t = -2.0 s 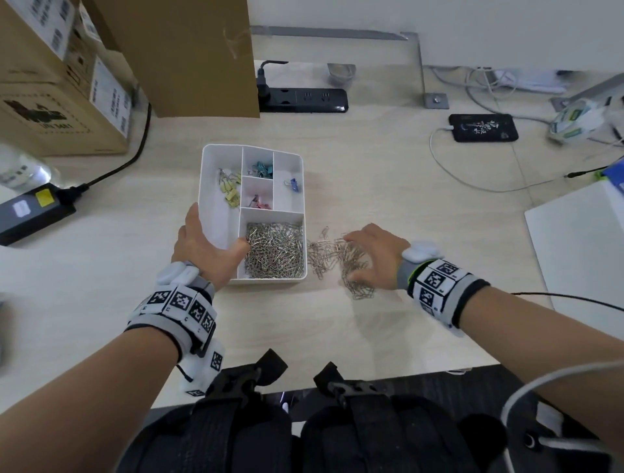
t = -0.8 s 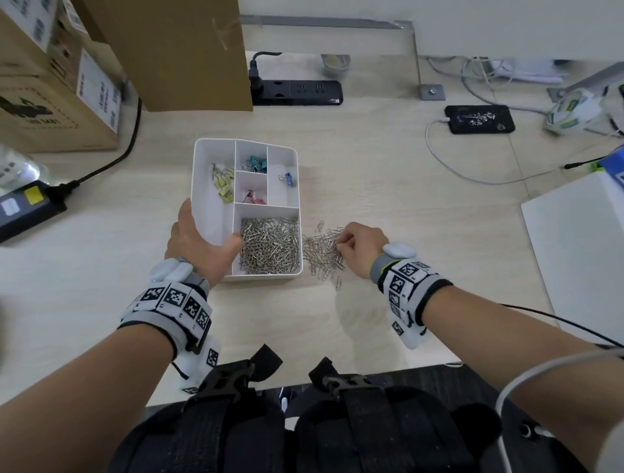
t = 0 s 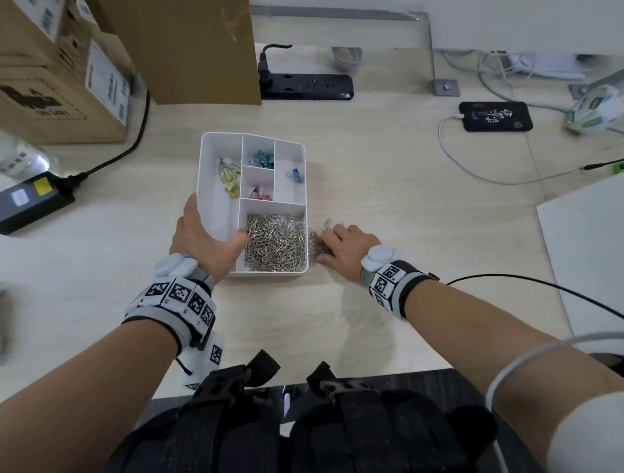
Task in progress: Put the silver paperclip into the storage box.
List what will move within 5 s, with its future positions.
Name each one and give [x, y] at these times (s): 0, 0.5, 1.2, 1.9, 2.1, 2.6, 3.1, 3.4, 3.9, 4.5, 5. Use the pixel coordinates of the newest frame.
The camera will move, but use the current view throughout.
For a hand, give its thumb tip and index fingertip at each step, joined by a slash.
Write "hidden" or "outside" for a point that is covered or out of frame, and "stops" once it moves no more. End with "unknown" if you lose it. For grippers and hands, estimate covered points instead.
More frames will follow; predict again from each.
bunch of silver paperclips: [320, 245] [327, 241] [269, 233] [325, 241] [320, 244] [307, 246] [312, 246] [317, 234] [278, 218] [308, 254] [306, 254]
left hand: [242, 229]/[197, 195] [243, 230]/[197, 196] [243, 231]/[199, 197] [241, 229]/[199, 197] [232, 229]/[191, 198] [229, 229]/[187, 197] [229, 230]/[185, 196] [234, 232]/[191, 198] [236, 231]/[193, 198] [231, 231]/[193, 199] [228, 230]/[190, 197]
right hand: [316, 256]/[322, 232] [334, 233]/[342, 232] [265, 215]/[267, 207] [331, 217]/[334, 205] [313, 228]/[320, 208] [307, 258]/[303, 241] [323, 249]/[314, 242] [321, 240]/[317, 234] [276, 221]/[276, 210] [311, 260]/[303, 253] [311, 258]/[301, 250]

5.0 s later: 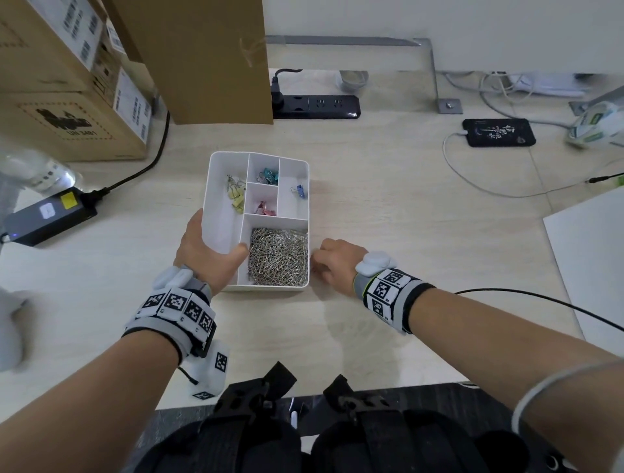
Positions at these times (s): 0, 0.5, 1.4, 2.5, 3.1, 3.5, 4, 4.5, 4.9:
bunch of silver paperclips: [316, 265] [325, 262] [334, 253] [339, 259] [332, 254] [331, 226] [331, 258] [330, 259] [326, 255]
left hand: [241, 241]/[206, 210] [244, 242]/[211, 211] [252, 242]/[213, 211] [259, 240]/[219, 208] [259, 240]/[216, 207] [259, 240]/[217, 208] [258, 240]/[217, 207] [245, 240]/[204, 210] [245, 240]/[205, 210]
right hand: [321, 269]/[311, 261] [332, 267]/[332, 264] [340, 254]/[335, 251] [332, 285]/[345, 243] [335, 255]/[337, 253] [330, 223]/[334, 224] [334, 227]/[335, 227] [346, 258]/[354, 263] [315, 261]/[336, 252]

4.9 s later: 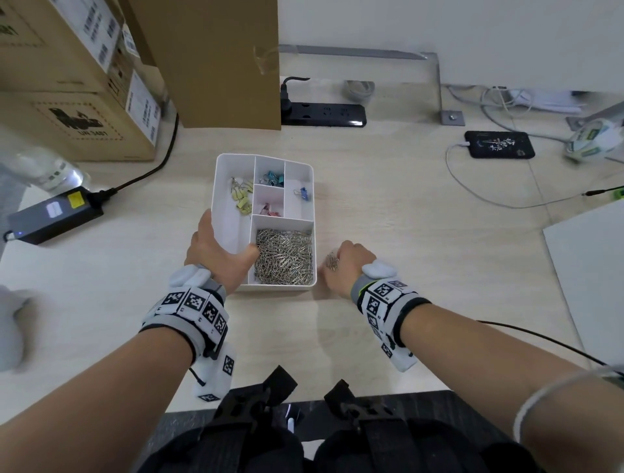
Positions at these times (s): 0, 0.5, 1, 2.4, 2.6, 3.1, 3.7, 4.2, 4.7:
bunch of silver paperclips: [331, 260] [332, 255] [297, 244] [284, 257] stops
right hand: [321, 266]/[342, 257] [331, 254]/[337, 258] [297, 243]/[297, 239] [329, 253]/[326, 249] [328, 258]/[327, 256] [312, 222]/[314, 226] [343, 270]/[353, 268] [346, 266]/[349, 269] [312, 238]/[309, 234]

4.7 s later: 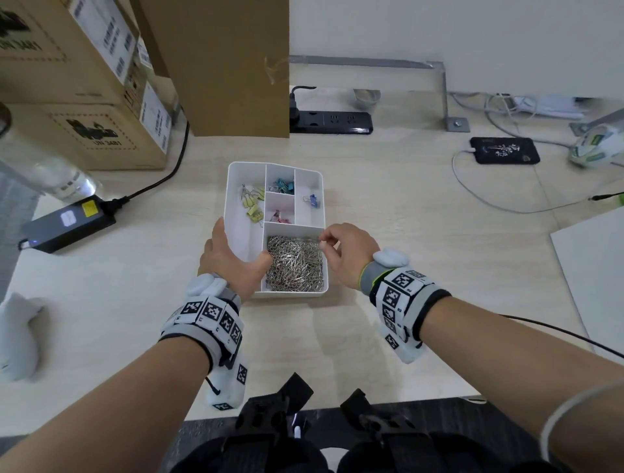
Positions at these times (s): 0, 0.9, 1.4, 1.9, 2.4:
white compartment storage box: [276, 229] [286, 225] [285, 218] [294, 201] [290, 193]
bunch of silver paperclips: [294, 263] [269, 260] [266, 248] [267, 221] [264, 211]
left hand: [265, 253]/[222, 220] [257, 216]/[237, 172] [230, 218]/[205, 216] [244, 205]/[229, 174] [243, 198]/[221, 169]
right hand: [324, 244]/[320, 241] [320, 256]/[319, 230] [326, 249]/[359, 198] [318, 240]/[359, 207] [313, 233]/[354, 203]

